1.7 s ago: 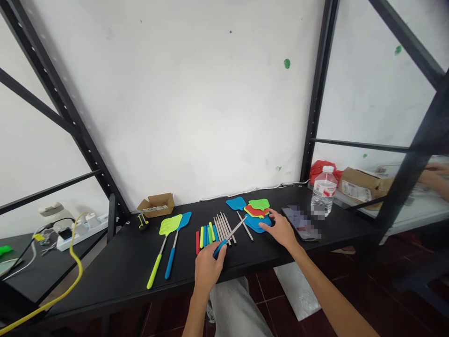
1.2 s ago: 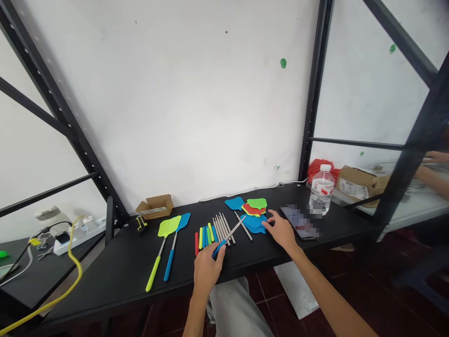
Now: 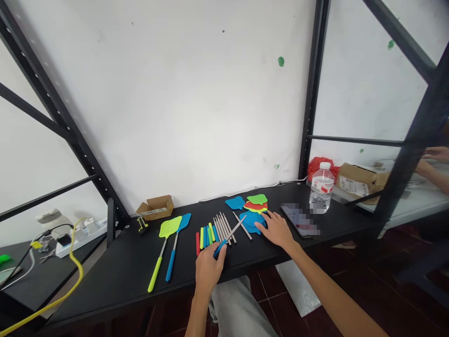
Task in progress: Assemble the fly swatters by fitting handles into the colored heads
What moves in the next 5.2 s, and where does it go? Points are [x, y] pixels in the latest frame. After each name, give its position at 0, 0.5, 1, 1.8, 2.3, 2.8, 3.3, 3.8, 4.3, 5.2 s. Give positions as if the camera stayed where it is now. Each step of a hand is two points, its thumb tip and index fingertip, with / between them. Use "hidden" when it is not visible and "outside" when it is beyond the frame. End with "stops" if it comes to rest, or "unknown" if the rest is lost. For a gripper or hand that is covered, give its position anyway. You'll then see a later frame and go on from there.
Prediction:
blue swatter head: [253, 220] [253, 220] [253, 220] [253, 220] [253, 220] [253, 221] [254, 222] [258, 218] [261, 207] [265, 212]
right hand: [257, 222]/[262, 213] [265, 214]/[268, 210] [265, 211]/[267, 213] [267, 210]/[266, 210] [261, 215]/[261, 209] [258, 216]/[261, 206] [256, 218]/[261, 213] [264, 211]/[262, 204] [269, 208]/[269, 197] [273, 212]/[278, 210]

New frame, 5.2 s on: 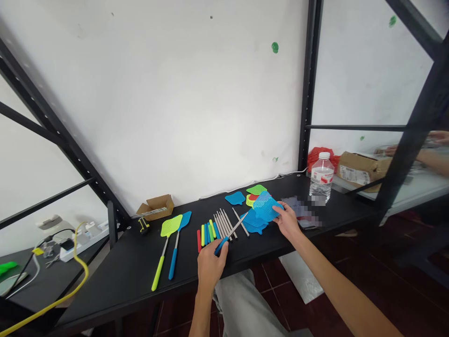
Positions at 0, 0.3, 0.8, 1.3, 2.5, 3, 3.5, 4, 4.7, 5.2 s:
blue swatter head: [265, 207] [264, 206] [263, 207] [262, 207] [262, 207] [263, 206] [263, 206] [263, 206] [257, 211] [255, 212]
left hand: [227, 244]/[227, 241] [228, 244]/[228, 244] [229, 245]/[229, 245] [228, 245]/[229, 244] [229, 246]/[229, 243] [229, 246]/[230, 242] [228, 245]/[230, 245] [227, 244]/[230, 250] [228, 245]/[229, 250] [226, 244]/[229, 254]
right hand: [273, 206]/[278, 204] [273, 205]/[273, 203] [270, 205]/[270, 205] [269, 205]/[270, 205] [269, 205]/[270, 206] [269, 205]/[269, 206] [270, 205]/[270, 205] [269, 206]/[269, 203] [263, 210]/[262, 207] [262, 214]/[262, 212]

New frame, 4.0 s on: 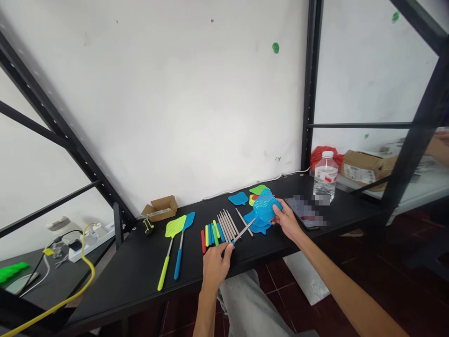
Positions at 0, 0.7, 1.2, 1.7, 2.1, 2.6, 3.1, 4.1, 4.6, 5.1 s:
blue handle with metal shaft: [236, 240] [233, 241] [232, 243] [233, 242] [233, 242] [180, 252] [189, 248] stops
blue swatter head: [266, 206] [261, 211] [259, 211] [258, 213] [260, 211] [192, 216] [195, 220] stops
red handle grip: [203, 242] [203, 242] [203, 242] [203, 242] [203, 242] [203, 242] [203, 242] [203, 241] [223, 226] [229, 233]
left hand: [231, 244]/[234, 249] [232, 244]/[233, 249] [230, 243]/[232, 254] [232, 246]/[232, 249] [232, 245]/[235, 241] [179, 252]/[180, 250] [188, 251]/[188, 247] [203, 247]/[200, 253] [219, 235]/[217, 238] [223, 240]/[223, 240]
right hand: [273, 205]/[272, 202] [266, 210]/[265, 207] [265, 213]/[265, 212] [264, 214]/[265, 215] [265, 212]/[264, 208] [270, 207]/[265, 207] [270, 206]/[265, 207] [270, 207]/[265, 208] [269, 209]/[266, 209] [254, 220]/[255, 224]

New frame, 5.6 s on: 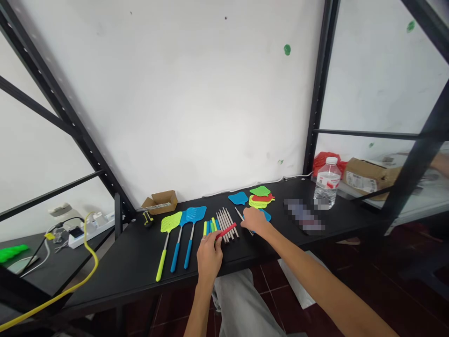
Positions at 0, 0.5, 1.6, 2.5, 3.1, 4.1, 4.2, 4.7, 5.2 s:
metal rod: [243, 221] [263, 218] [259, 218] [259, 219] [257, 222] [249, 224] [249, 224] [249, 224] [247, 227]
right hand: [244, 224]/[245, 220] [257, 217]/[258, 219] [256, 219]/[254, 223] [255, 220]/[253, 222] [250, 228]/[248, 229] [256, 220]/[254, 225] [255, 221]/[254, 227] [257, 219]/[253, 219] [253, 223]/[254, 229]

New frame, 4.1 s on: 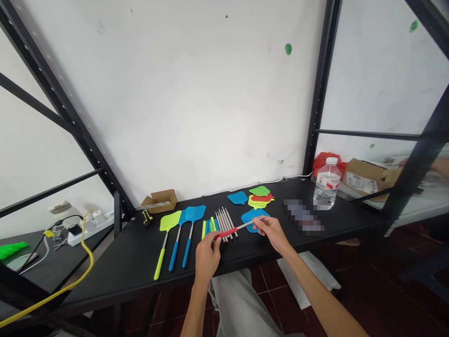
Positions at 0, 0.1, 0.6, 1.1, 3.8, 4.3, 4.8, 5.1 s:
metal rod: [248, 224] [248, 224] [248, 223] [246, 227] [243, 226] [240, 226] stops

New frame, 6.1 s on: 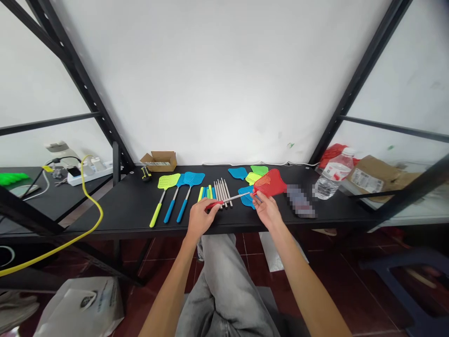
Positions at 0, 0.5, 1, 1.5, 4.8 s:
metal rod: [237, 197] [237, 199] [236, 199] [236, 200] [197, 190]
red swatter head: [270, 183] [268, 186] [267, 187] [266, 188] [204, 177]
left hand: [219, 204]/[221, 202] [220, 205]/[222, 204] [220, 206]/[222, 206] [220, 206]/[223, 208] [207, 206]/[201, 207]
right hand: [257, 191]/[259, 190] [256, 193]/[256, 190] [254, 193]/[253, 191] [251, 195]/[250, 193] [231, 192]/[232, 192]

